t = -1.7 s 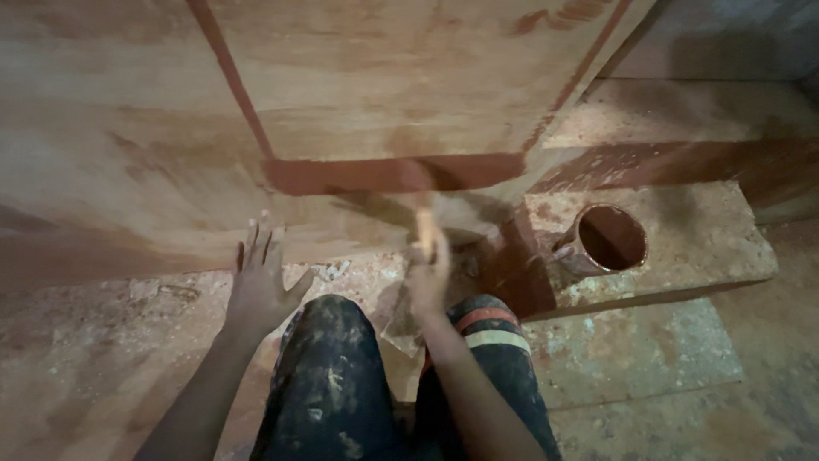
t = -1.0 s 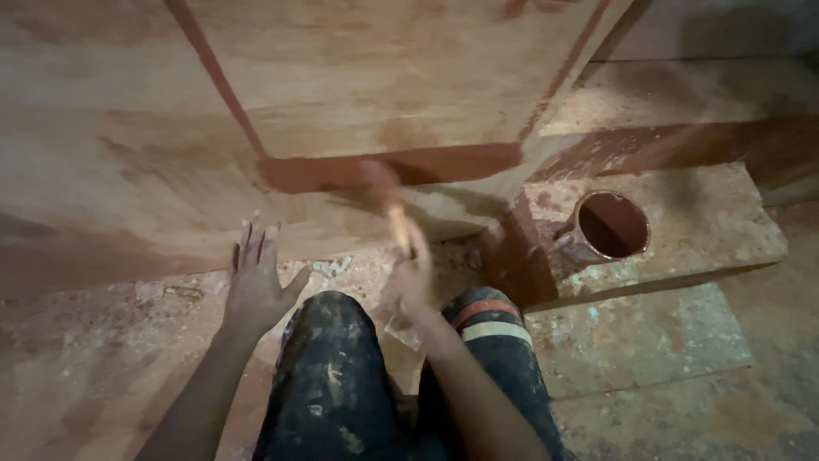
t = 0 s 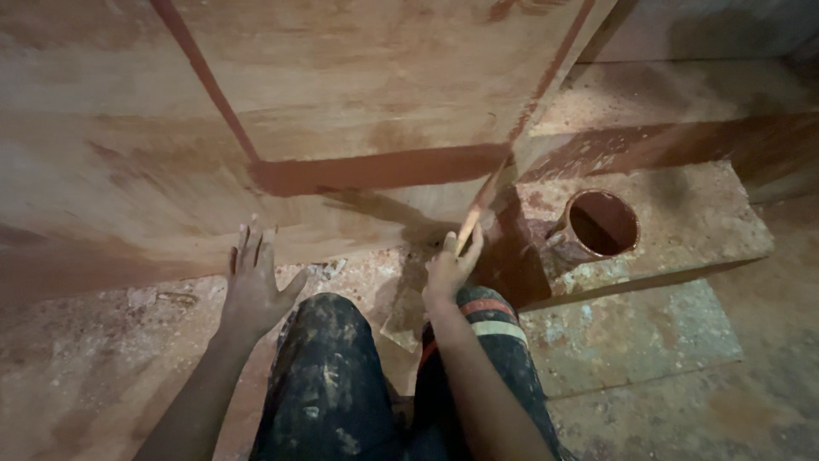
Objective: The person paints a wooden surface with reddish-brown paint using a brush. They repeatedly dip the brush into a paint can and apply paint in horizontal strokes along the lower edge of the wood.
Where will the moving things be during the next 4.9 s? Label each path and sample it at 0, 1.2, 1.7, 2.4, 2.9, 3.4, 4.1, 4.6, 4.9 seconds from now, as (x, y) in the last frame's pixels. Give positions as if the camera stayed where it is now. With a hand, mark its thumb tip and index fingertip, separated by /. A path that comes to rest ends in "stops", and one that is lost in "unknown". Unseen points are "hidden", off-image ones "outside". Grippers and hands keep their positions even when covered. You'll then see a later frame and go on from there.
wooden-handled paintbrush: (476, 211) (366, 222) (458, 211) (368, 223) (474, 213) (340, 228) (482, 214) (335, 234) (382, 219)
right hand: (449, 234)/(471, 219) (370, 261)/(375, 234) (437, 240)/(456, 224) (378, 260)/(383, 234) (449, 239)/(469, 224) (357, 267)/(357, 240) (456, 236)/(477, 224) (349, 267)/(349, 242) (381, 254)/(393, 232)

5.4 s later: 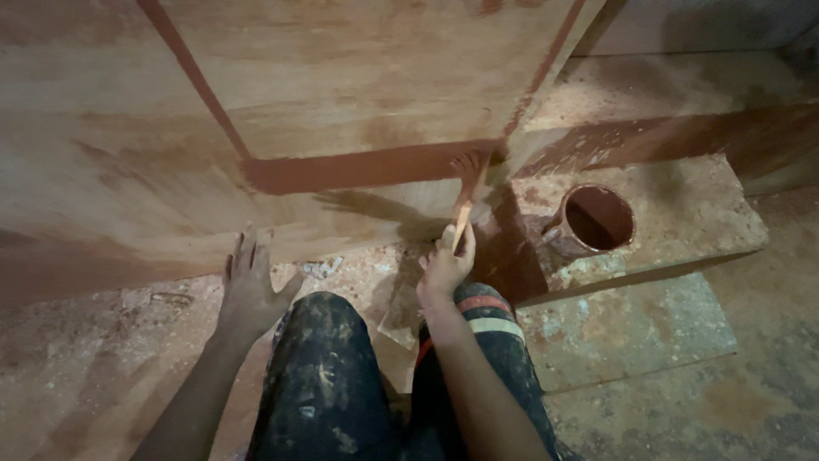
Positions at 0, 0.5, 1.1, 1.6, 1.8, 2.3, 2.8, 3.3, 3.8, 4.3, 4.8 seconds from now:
wooden-handled paintbrush: (466, 205) (351, 220) (435, 203) (437, 205) (391, 210) (339, 224) (391, 201) (460, 195) (477, 200) (382, 213) (344, 220)
right hand: (450, 228)/(461, 217) (355, 253)/(362, 229) (425, 228)/(435, 216) (426, 228)/(435, 217) (387, 236)/(394, 220) (350, 252)/(352, 234) (393, 230)/(398, 213) (450, 219)/(462, 208) (457, 225)/(472, 218) (380, 243)/(389, 225) (360, 256)/(363, 234)

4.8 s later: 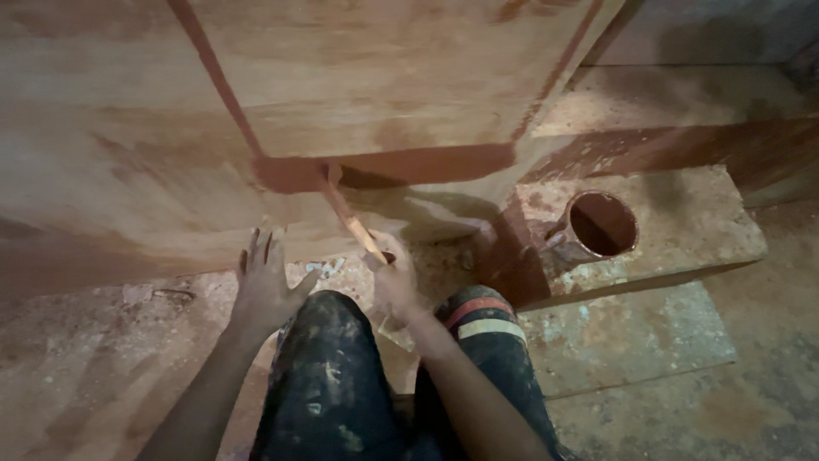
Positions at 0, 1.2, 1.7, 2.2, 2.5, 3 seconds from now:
wooden-handled paintbrush: (349, 219) (476, 222) (498, 220) (361, 230) (512, 213) (334, 237)
right hand: (364, 255)/(368, 233) (443, 235)/(459, 226) (471, 238)/(485, 230) (372, 256)/(377, 236) (491, 227)/(505, 221) (360, 262)/(362, 240)

